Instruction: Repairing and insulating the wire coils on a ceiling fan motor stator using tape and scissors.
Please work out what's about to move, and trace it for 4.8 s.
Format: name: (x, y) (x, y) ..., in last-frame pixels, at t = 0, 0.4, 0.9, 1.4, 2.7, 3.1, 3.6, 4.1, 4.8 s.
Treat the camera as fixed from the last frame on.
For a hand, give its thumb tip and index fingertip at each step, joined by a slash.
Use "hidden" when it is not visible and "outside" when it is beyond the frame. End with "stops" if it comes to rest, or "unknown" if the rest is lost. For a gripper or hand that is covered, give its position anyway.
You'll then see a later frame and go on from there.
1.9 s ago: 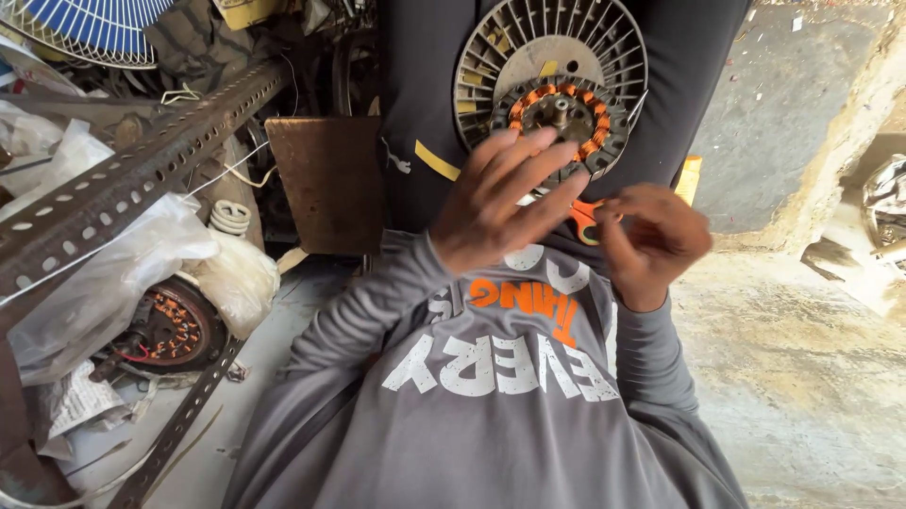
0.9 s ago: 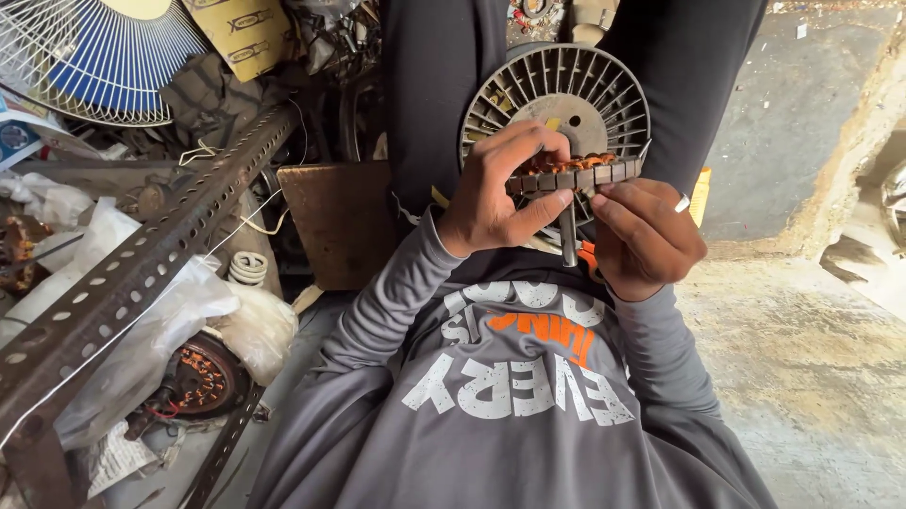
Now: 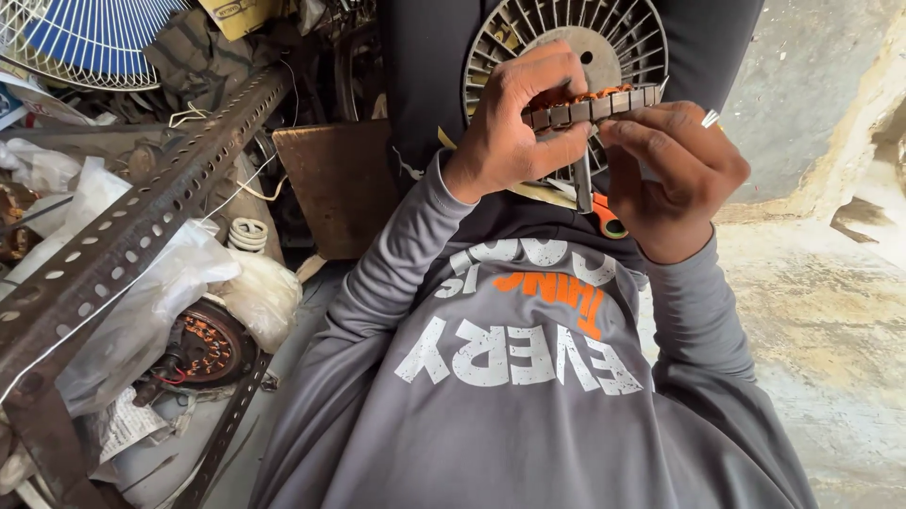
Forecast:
fan motor stator with copper coils: (589, 107) (580, 110) (571, 108) (575, 101) (571, 91) (573, 95) (576, 118) (567, 137) (624, 146)
left hand: (585, 124)/(569, 106) (577, 123)/(560, 106) (575, 115)/(563, 103) (575, 132)/(555, 101) (571, 149)/(571, 117) (572, 167)/(581, 125) (580, 184)/(587, 144) (545, 195)/(555, 155) (598, 143)/(600, 82)
right hand: (615, 129)/(613, 126) (614, 129)/(602, 123) (610, 128)/(590, 123) (596, 141)/(614, 131) (583, 147)/(611, 159) (576, 162)/(595, 164) (612, 155)/(617, 156) (600, 153)/(614, 108) (658, 116)/(639, 76)

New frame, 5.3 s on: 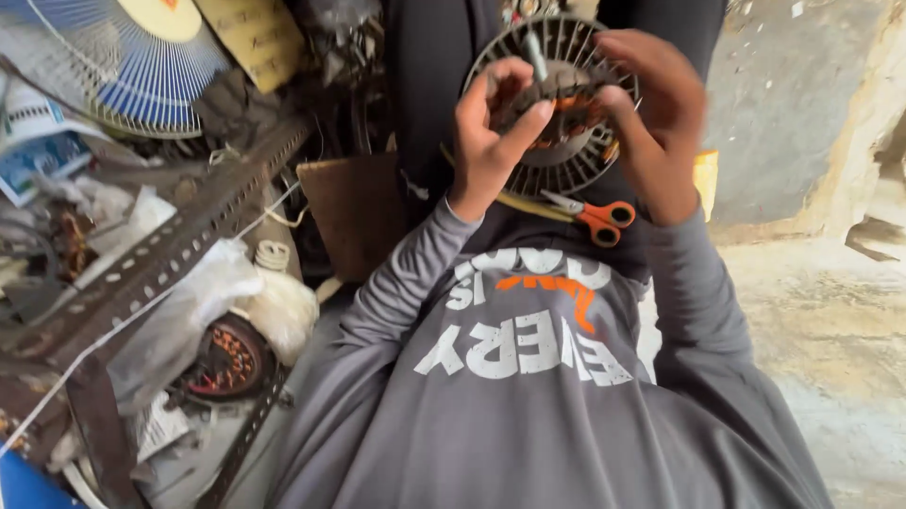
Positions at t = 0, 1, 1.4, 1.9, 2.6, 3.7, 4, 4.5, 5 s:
fan motor stator with copper coils: (555, 113) (546, 74) stops
orange-handled scissors: (592, 215) (604, 178) (577, 188) (599, 185) (621, 177) (566, 219) (565, 219) (575, 194) (598, 145)
long yellow insulation strip: (527, 206) (551, 211) (435, 194) (470, 192) (545, 179) (513, 169) (513, 169) (481, 171) (458, 181)
left hand: (544, 108)/(532, 86) (530, 222)/(538, 207) (530, 217)/(527, 201) (507, 167)/(496, 163) (554, 172)/(549, 169) (542, 155)/(539, 157) (540, 153)/(538, 160) (532, 138)/(525, 142) (564, 178)/(564, 157)
right hand: (598, 94)/(594, 51) (604, 203)/(592, 167) (566, 219)/(546, 185) (574, 202)/(576, 172) (584, 182)/(603, 152) (550, 243)/(533, 200) (551, 238)/(536, 205) (567, 217)/(556, 194) (599, 172)/(606, 160)

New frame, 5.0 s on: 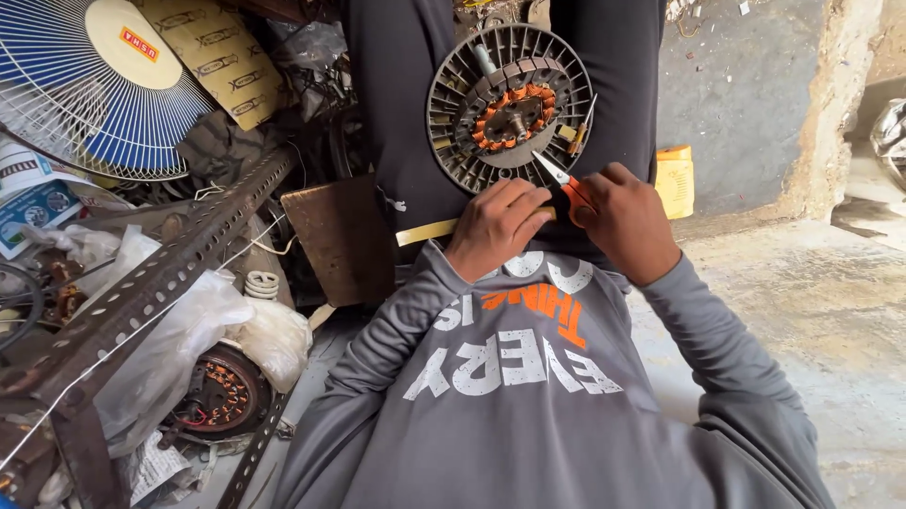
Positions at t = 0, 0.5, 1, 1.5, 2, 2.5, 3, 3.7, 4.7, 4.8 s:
long yellow insulation strip: (442, 229) (458, 237) stops
small yellow insulation piece: hidden hidden hidden (508, 214) (536, 215) (539, 224) (530, 229) (539, 242) (543, 255) (538, 253)
left hand: (546, 214)/(543, 193) (518, 222)/(514, 215) (511, 225)/(508, 216) (515, 217)/(508, 206) (532, 220)/(527, 221) (537, 229)/(531, 230) (528, 237)/(523, 236) (539, 247)/(530, 245) (542, 262)/(538, 258) (538, 256)/(538, 256)
right hand: (579, 203)/(584, 192) (561, 144)/(567, 127) (565, 147)/(558, 127) (565, 166)/(562, 154) (546, 215)/(547, 212) (556, 224)/(548, 217) (543, 227)/(542, 230) (559, 243)/(548, 235) (549, 251)/(548, 247) (548, 247)/(545, 246)

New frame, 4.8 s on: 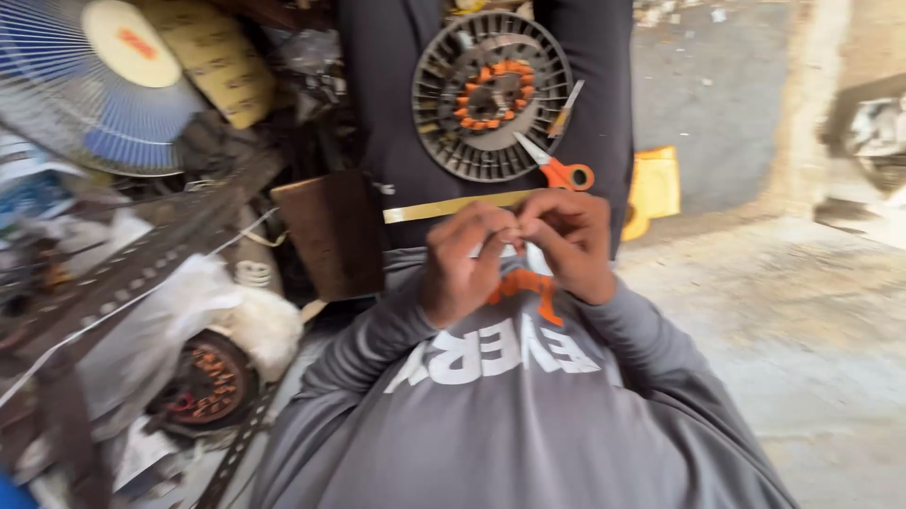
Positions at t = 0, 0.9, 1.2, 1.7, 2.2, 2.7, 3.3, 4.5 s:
small yellow insulation piece: (517, 226) (516, 222) (511, 216) (510, 218) (512, 222) (512, 224) (503, 214) (482, 202)
left hand: (516, 226)/(515, 227) (517, 230)/(501, 221) (507, 220)/(506, 219) (500, 217)/(498, 218) (504, 214)/(500, 218) (505, 223)/(503, 221) (498, 219)/(495, 217) (478, 201)/(482, 210)
right hand: (527, 223)/(524, 222) (531, 222)/(517, 223) (519, 215)/(521, 207) (521, 211)/(522, 204) (522, 220)/(520, 211) (517, 224)/(520, 219) (507, 224)/(513, 206) (566, 191)/(570, 172)

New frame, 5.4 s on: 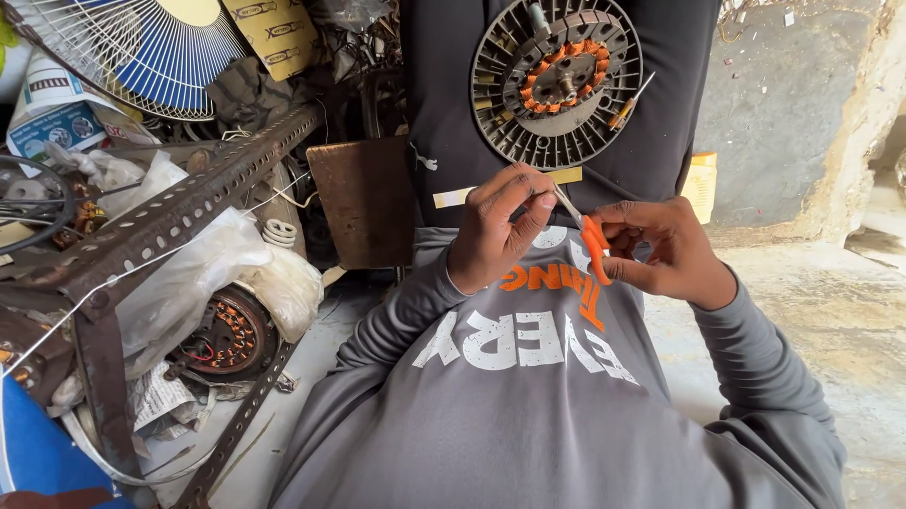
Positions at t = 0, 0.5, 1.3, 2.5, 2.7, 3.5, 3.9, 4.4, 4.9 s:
fan motor stator with copper coils: (562, 73) (562, 73) (562, 73) (541, 78) (542, 80) (542, 77) (547, 81) (554, 93) (592, 94)
orange-handled scissors: (589, 235) (594, 233) (589, 172) stops
small yellow insulation piece: (549, 187) (547, 184) (542, 141) hidden hidden hidden hidden (555, 95) (641, 89)
left hand: (552, 195)/(549, 191) (550, 191)/(546, 193) (535, 137)/(530, 133) (534, 81)/(523, 60) (533, 84)/(525, 67) (533, 79)/(521, 61) (535, 92)/(525, 62) (540, 101)/(537, 81) (569, 173)/(572, 162)
right hand: (599, 267)/(590, 217) (605, 259)/(596, 218) (546, 161)/(550, 144) (545, 76)/(552, 68) (547, 79)/(547, 71) (559, 86)/(543, 71) (568, 90)/(545, 78) (562, 91)/(555, 91) (651, 87)/(663, 86)

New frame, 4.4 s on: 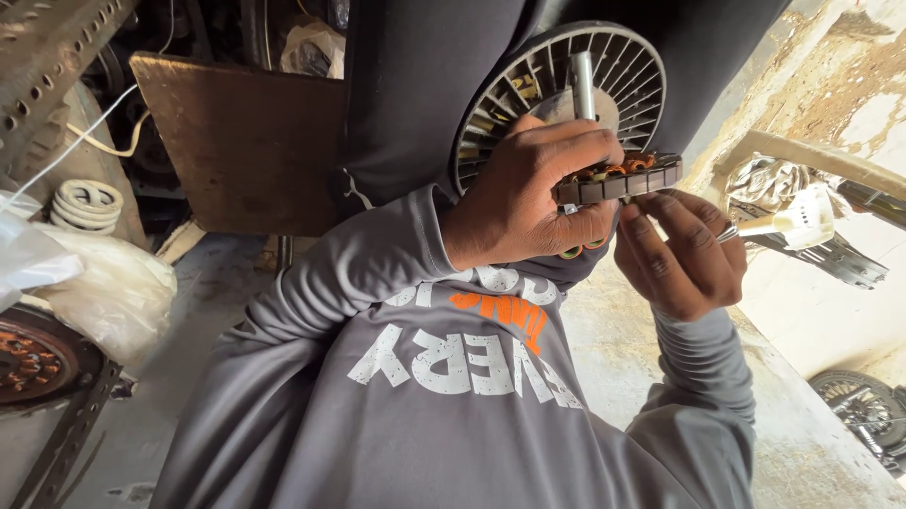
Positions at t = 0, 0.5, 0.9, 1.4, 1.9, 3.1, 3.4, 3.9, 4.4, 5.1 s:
fan motor stator with copper coils: (617, 182) (664, 209) (656, 270) (684, 255) (687, 243) (679, 228) (681, 222) (670, 221) (680, 216) (677, 220)
small yellow insulation piece: (626, 201) (732, 257) (767, 240) (693, 277) (687, 264) (690, 259) (690, 256) (668, 254) (685, 256) (679, 259)
left hand: (610, 211)/(610, 168) (610, 316)/(617, 301) (662, 298)/(675, 269) (678, 282)/(711, 256) (678, 267)/(700, 236) (663, 249)/(675, 230) (667, 243)/(672, 224) (663, 243)/(670, 226) (669, 239)/(673, 218) (665, 230)/(668, 216)
right hand: (633, 194)/(632, 203) (745, 263)/(759, 270) (772, 243)/(782, 249) (695, 272)/(718, 291) (692, 271)/(706, 279) (693, 256)/(714, 261) (697, 252)/(713, 259) (683, 249)/(694, 246) (701, 245)/(713, 255) (690, 246)/(710, 251)

